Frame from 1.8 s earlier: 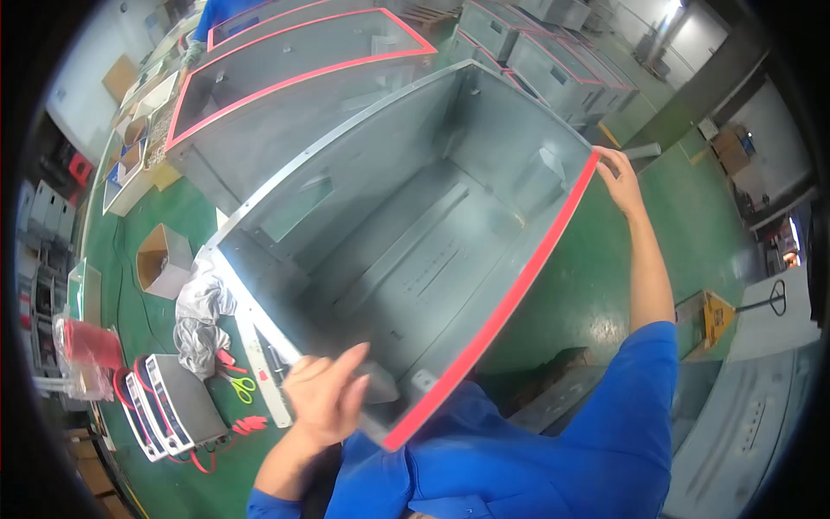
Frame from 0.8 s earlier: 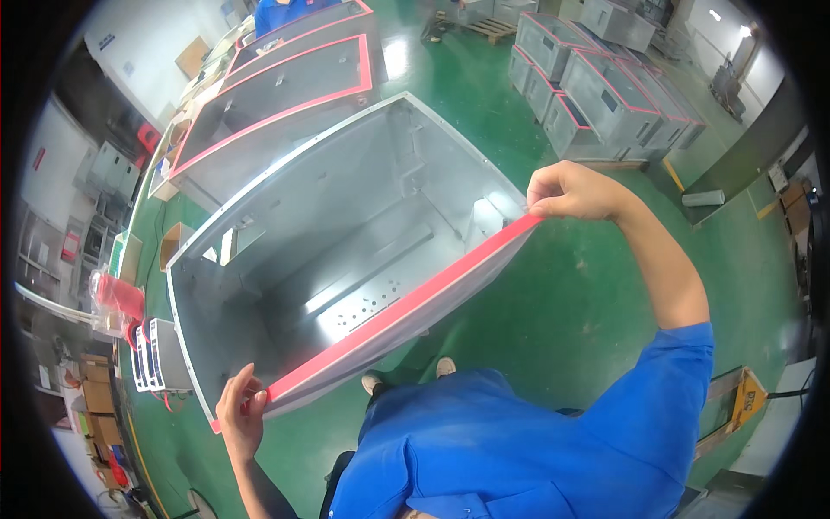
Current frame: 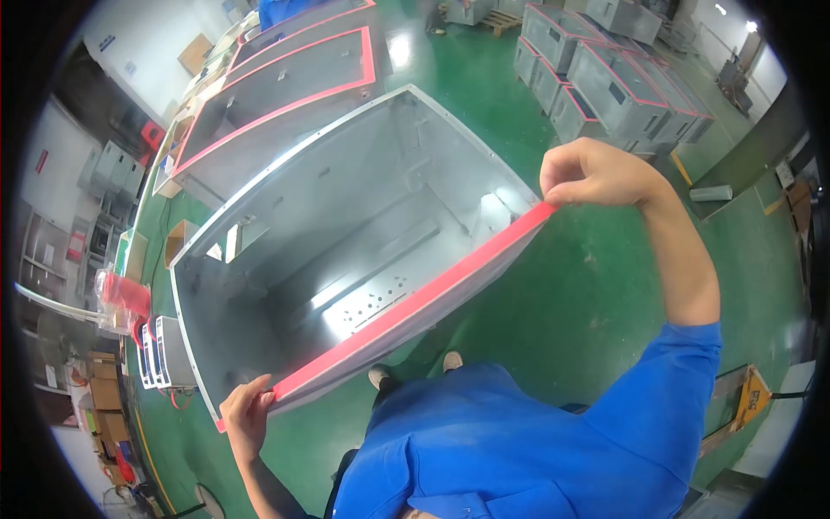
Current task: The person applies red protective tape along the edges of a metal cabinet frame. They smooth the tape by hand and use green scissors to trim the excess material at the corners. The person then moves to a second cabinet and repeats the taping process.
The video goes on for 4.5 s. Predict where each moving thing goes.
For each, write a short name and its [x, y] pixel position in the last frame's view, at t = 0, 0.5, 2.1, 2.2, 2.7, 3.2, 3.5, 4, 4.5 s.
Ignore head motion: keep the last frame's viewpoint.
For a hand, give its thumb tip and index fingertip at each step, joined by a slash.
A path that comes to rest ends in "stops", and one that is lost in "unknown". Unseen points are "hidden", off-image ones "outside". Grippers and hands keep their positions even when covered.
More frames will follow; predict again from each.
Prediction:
gray metal cabinet: [353, 257] [353, 257] [353, 257] [353, 257] [353, 257] [353, 257] [353, 257] [368, 257] [395, 305]
red tape strip: [402, 309] [401, 311] [403, 309] [400, 307] [380, 326] [322, 371] [305, 380] [390, 350] [441, 384]
left hand: [271, 393]/[263, 378] [269, 392]/[263, 378] [269, 390]/[262, 377] [270, 390]/[263, 376] [272, 398]/[261, 375] [185, 375]/[175, 352] [205, 361]/[193, 325] [221, 381]/[207, 354] [289, 498]/[293, 479]
right hand: [553, 200]/[560, 196] [541, 207]/[541, 202] [543, 203]/[548, 196] [558, 190]/[563, 184] [571, 234]/[561, 192] [370, 370]/[344, 339] [256, 460]/[240, 451] [349, 386]/[335, 365] [440, 450]/[421, 419]

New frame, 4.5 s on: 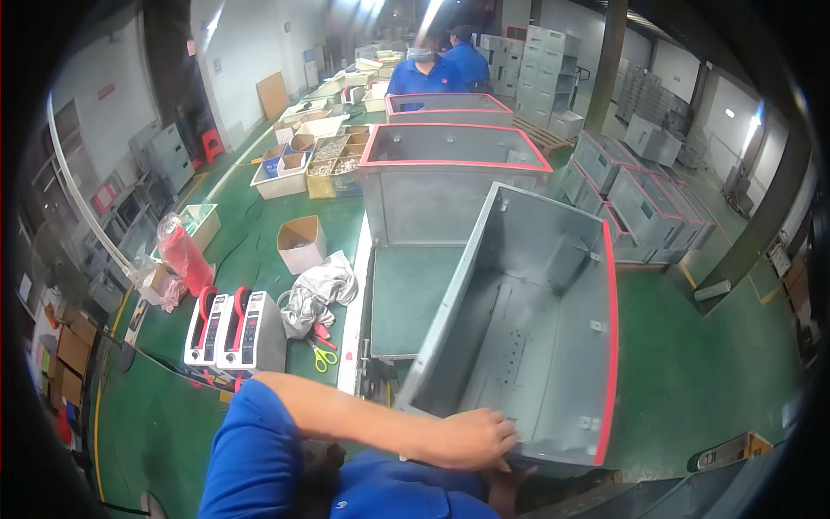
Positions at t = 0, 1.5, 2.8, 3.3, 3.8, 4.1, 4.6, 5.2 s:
gray metal cabinet: [525, 331] [476, 278] [485, 268] stops
red tape strip: [613, 340] [494, 189] [486, 179] stops
red tape strip: hidden hidden [227, 389] [290, 391] [419, 381] [485, 322] [543, 274] [547, 279]
left hand: [494, 470]/[513, 437] [525, 317]/[520, 289] [226, 393]/[224, 393] [313, 416]/[314, 412] [330, 415]/[335, 408] [319, 354]/[320, 351] [338, 277]/[335, 280] [328, 273]/[327, 279]
right hand: [541, 465]/[525, 437] [619, 327]/[603, 332] [422, 419]/[420, 424] [308, 407]/[302, 399] [533, 334]/[531, 319] [611, 288]/[613, 282] [642, 264]/[644, 266] [634, 267]/[635, 270]

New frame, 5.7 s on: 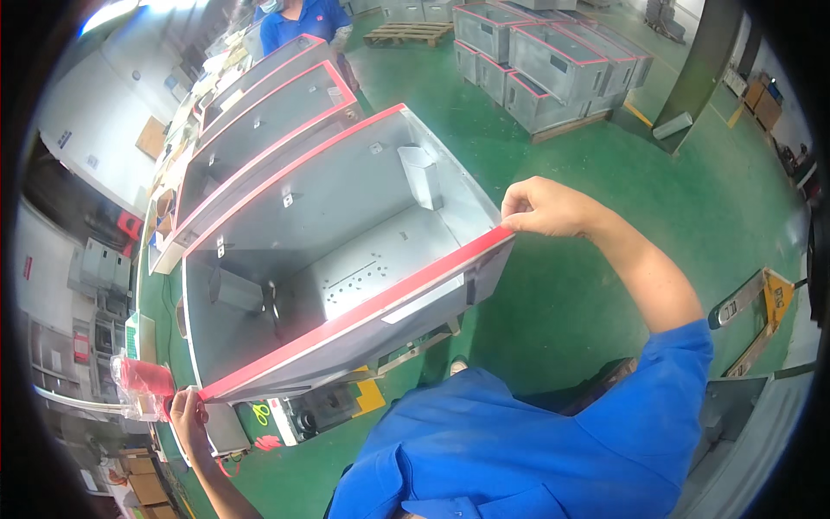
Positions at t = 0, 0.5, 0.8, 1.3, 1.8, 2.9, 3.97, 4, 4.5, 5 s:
red tape strip: [362, 310] [364, 308] [365, 308] [364, 307] [365, 310] [349, 324] [351, 320] [352, 319] stops
right hand: [507, 225]/[512, 222] [507, 227]/[511, 226] [507, 228]/[511, 226] [508, 228]/[510, 227] [510, 228]/[511, 226] [523, 213]/[518, 205] [512, 226]/[511, 221] stops

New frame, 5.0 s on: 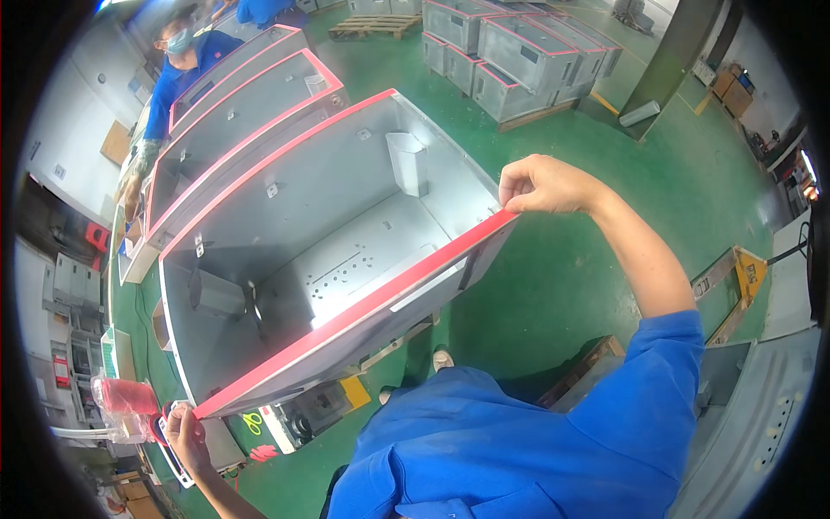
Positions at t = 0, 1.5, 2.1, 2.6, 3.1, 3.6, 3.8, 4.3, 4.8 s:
red tape strip: [362, 309] [366, 308] [357, 317] [350, 318] [346, 323] [342, 327] [343, 325] [349, 321] [331, 334]
right hand: [513, 209]/[511, 206] [506, 200]/[508, 200] [509, 198]/[507, 197] [510, 196]/[508, 196] [512, 195]/[510, 197] [514, 196]/[514, 194] [520, 191]/[517, 188] [457, 268]/[444, 243] [420, 300]/[400, 277]

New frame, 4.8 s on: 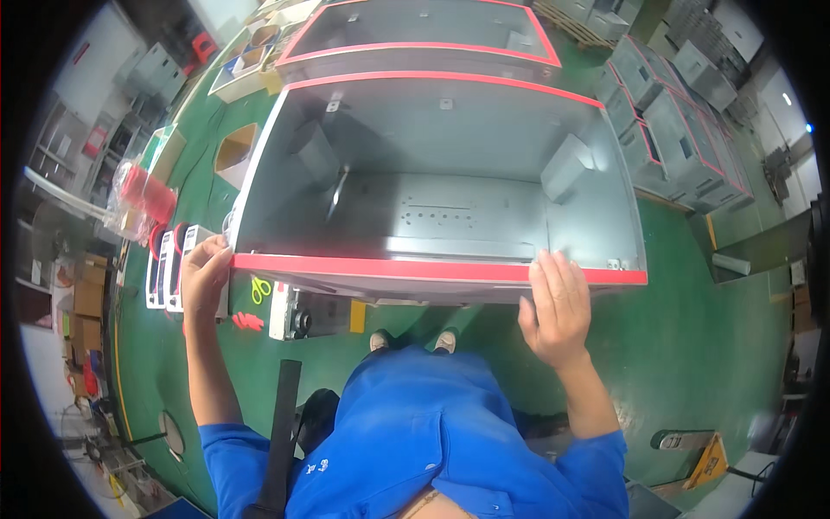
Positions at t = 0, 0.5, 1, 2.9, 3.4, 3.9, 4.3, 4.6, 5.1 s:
red tape strip: [438, 271] [422, 270] [408, 268] [388, 268] [386, 268] [379, 265] [366, 265] stops
left hand: [227, 252]/[222, 257] [232, 250]/[225, 257] [237, 253]/[229, 258] [239, 252]/[233, 261] [239, 251]/[235, 259] [242, 250]/[235, 261] [246, 253]/[239, 260] stops
right hand: [535, 296]/[540, 267] [542, 294]/[543, 267] [526, 300]/[539, 266] [464, 292]/[456, 262] [438, 285]/[440, 240] [393, 293]/[382, 252] [399, 291]/[386, 253] stops

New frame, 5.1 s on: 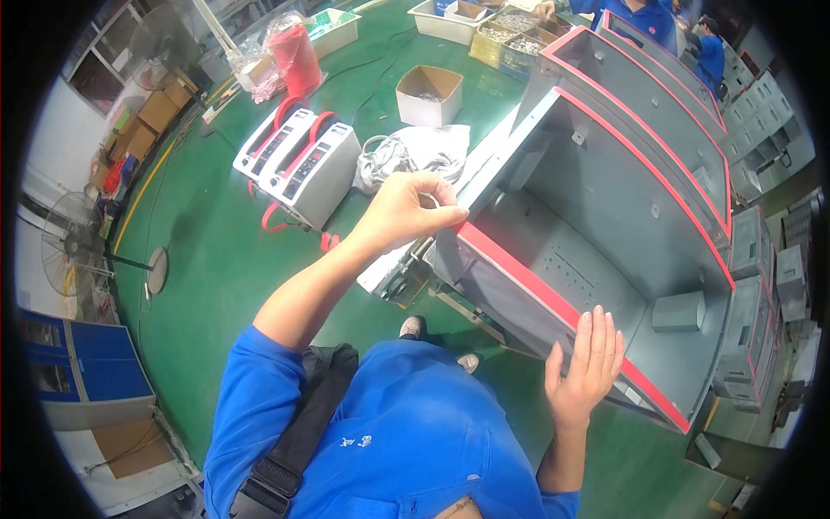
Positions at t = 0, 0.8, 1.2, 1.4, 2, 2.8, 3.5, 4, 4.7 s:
gray metal cabinet: [586, 254] [586, 254] [586, 254] [586, 254] [586, 254] [586, 254] [586, 254] [596, 278] [583, 290]
red tape strip: [661, 180] [661, 180] [661, 180] [661, 180] [661, 180] [661, 180] [661, 180] [658, 183] [635, 174]
red tape strip: [571, 317] [571, 318] [571, 316] [570, 317] [565, 312] [563, 311] [580, 314] [595, 342] [607, 391]
left hand: [458, 215]/[443, 218] [458, 215]/[447, 214] [460, 219]/[446, 215] [459, 221]/[446, 218] [461, 224]/[446, 222] [456, 221]/[456, 187] [423, 185]/[440, 174] [490, 190]/[514, 191] [517, 304]/[542, 296]
right hand: [566, 346]/[588, 315] [565, 344]/[586, 315] [565, 344]/[587, 314] [567, 345]/[587, 317] [570, 345]/[589, 319] [565, 346]/[587, 320] [418, 248]/[438, 215] [643, 424]/[674, 407] [677, 409]/[700, 403]

